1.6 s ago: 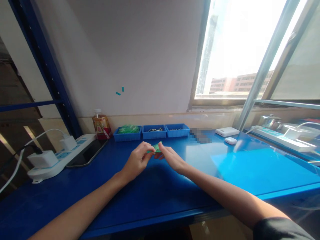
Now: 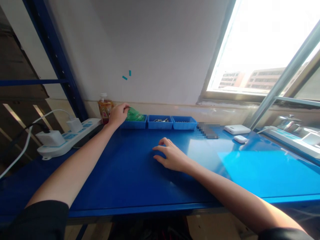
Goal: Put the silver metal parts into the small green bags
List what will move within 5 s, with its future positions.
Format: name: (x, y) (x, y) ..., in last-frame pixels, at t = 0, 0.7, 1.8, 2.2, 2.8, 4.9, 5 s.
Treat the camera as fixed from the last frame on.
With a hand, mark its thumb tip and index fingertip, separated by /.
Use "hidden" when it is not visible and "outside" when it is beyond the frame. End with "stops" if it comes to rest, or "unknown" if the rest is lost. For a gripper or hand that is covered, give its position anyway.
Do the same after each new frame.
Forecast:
pile of small green bags: (135, 117) (135, 117) (135, 117) (135, 117) (139, 119) (140, 121) (140, 125)
left hand: (128, 109)/(130, 108) (130, 109)/(132, 108) (126, 117)/(130, 114) unknown

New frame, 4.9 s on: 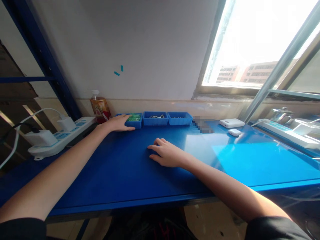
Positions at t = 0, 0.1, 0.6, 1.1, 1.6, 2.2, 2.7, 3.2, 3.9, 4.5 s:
blue plastic bin: (129, 122) (129, 125) (130, 150) (135, 147) (135, 145) (139, 140) (142, 138) (143, 138) (147, 137) (146, 136)
pile of small green bags: (133, 118) (133, 121) (130, 145) (136, 141) (135, 144) (131, 142) (133, 144) (134, 146) (137, 143) (140, 144)
left hand: (135, 129)/(132, 116) (134, 133)/(131, 118) (133, 125)/(132, 116) (139, 121)/(138, 127) (136, 120)/(142, 123) (122, 117)/(134, 118) unknown
right hand: (151, 157)/(147, 149) (151, 157)/(148, 149) (134, 168)/(145, 130) (139, 160)/(145, 131) (140, 162)/(137, 131) (140, 158)/(145, 131) (145, 151)/(144, 131) (140, 151)/(145, 132) (149, 152)/(150, 130) (155, 149)/(153, 128)

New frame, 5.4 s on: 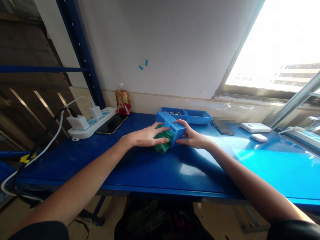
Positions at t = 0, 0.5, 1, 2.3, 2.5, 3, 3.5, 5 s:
blue plastic bin: (171, 129) (172, 128) (172, 125) (144, 113) (143, 113) (146, 113) stops
pile of small green bags: (164, 140) (162, 141) (163, 141) (161, 136) (161, 137) (161, 132) (160, 129) (158, 135)
blue plastic bin: (174, 115) (174, 115) (174, 115) (174, 115) (174, 115) (174, 115) (174, 115) (168, 120)
long silver metal parts: (174, 113) (174, 113) (174, 113) (174, 113) (174, 113) (174, 113) (174, 113) (169, 118)
left hand: (165, 142)/(170, 129) (163, 159)/(172, 131) (164, 157)/(170, 134) (172, 150)/(166, 130) (173, 149)/(168, 131) (172, 142)/(169, 127) (168, 134)/(164, 123) (163, 145)/(165, 130)
right hand: (176, 142)/(175, 122) (177, 142)/(175, 123) (174, 135)/(175, 122) (153, 104)/(155, 103) (147, 113)/(148, 110) (156, 112)/(158, 109) (180, 121)/(186, 112) (177, 123)/(176, 122)

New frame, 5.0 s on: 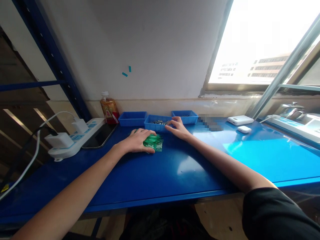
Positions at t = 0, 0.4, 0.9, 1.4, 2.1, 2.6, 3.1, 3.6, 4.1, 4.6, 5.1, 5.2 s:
pile of small green bags: (150, 141) (156, 144) (158, 142) (158, 142) (164, 142) (166, 143) (167, 146) stops
blue plastic bin: (158, 124) (163, 126) (176, 128) (188, 133) (199, 128) (196, 128) (196, 128) (196, 128) (195, 128) (195, 127) (193, 125) (192, 123)
long silver metal parts: (159, 122) (164, 124) (178, 127) (190, 133) (201, 129) (198, 129) (198, 129) (198, 129) (198, 129) (197, 129) (195, 127) (194, 125)
left hand: (156, 151)/(157, 135) (163, 147)/(165, 137) (182, 156)/(182, 141) (159, 140)/(156, 128) (175, 143)/(176, 133) (160, 137)/(159, 129) (157, 136)/(158, 135) (162, 139)/(160, 139) (155, 147)/(155, 141) (160, 141)/(160, 141) (166, 147)/(167, 137) (167, 148)/(167, 138)
right hand: (168, 126)/(167, 125) (172, 125)/(174, 131) (189, 124)/(190, 118) (193, 126)/(193, 125) (203, 123)/(202, 120) (198, 121)/(199, 124) (197, 121)/(199, 123) (198, 121)/(199, 124) (198, 121)/(199, 123) (197, 121)/(199, 123) (199, 119)/(198, 117) (197, 117)/(197, 115)

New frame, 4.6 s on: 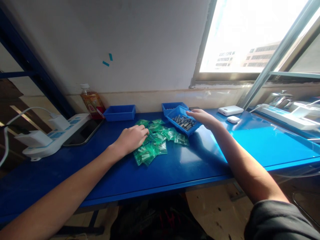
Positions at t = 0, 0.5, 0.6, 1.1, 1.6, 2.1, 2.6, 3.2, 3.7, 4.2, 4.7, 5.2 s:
blue plastic bin: (182, 120) (180, 118) (178, 115) (168, 120) (158, 121) (152, 117) (147, 117) (135, 121) (141, 118) (137, 116) (144, 98) (147, 107)
long silver metal parts: (183, 121) (181, 120) (179, 117) (172, 122) (164, 123) (156, 134) (153, 137) stops
left hand: (146, 135)/(147, 135) (153, 141)/(155, 131) (153, 142)/(155, 132) (152, 137)/(154, 129) (148, 149)/(149, 130) unknown
right hand: (185, 113)/(187, 116) (186, 112)/(186, 110) (184, 110)/(185, 108) (174, 112)/(177, 110) (161, 113)/(166, 110) (157, 118)/(162, 115) (156, 120)/(157, 116) (148, 128)/(147, 122) (156, 125)/(156, 121) (158, 121)/(152, 112) (159, 90)/(158, 89) (155, 104)/(154, 102)

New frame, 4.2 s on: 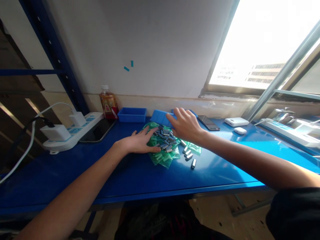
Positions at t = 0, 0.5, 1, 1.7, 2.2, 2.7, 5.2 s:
blue plastic bin: (165, 119) (163, 102) (161, 111) (162, 115) stops
blue plastic bin: (187, 114) (187, 114) (187, 114) (185, 114) (191, 121) (188, 115) (182, 116)
small silver metal parts: hidden hidden hidden (182, 114) (183, 115) (184, 117) (156, 135)
left hand: (161, 149)/(157, 127) (158, 135)/(157, 127) (172, 132)/(168, 130) (169, 131)/(167, 127) (166, 141)/(165, 133) (164, 137)/(162, 132) (144, 131)/(144, 123)
right hand: (174, 125)/(169, 117) (173, 97)/(172, 95) (166, 108)/(165, 106) (183, 117)/(184, 113) (196, 120)/(200, 117) (195, 117)/(200, 111) (192, 111)/(195, 111)

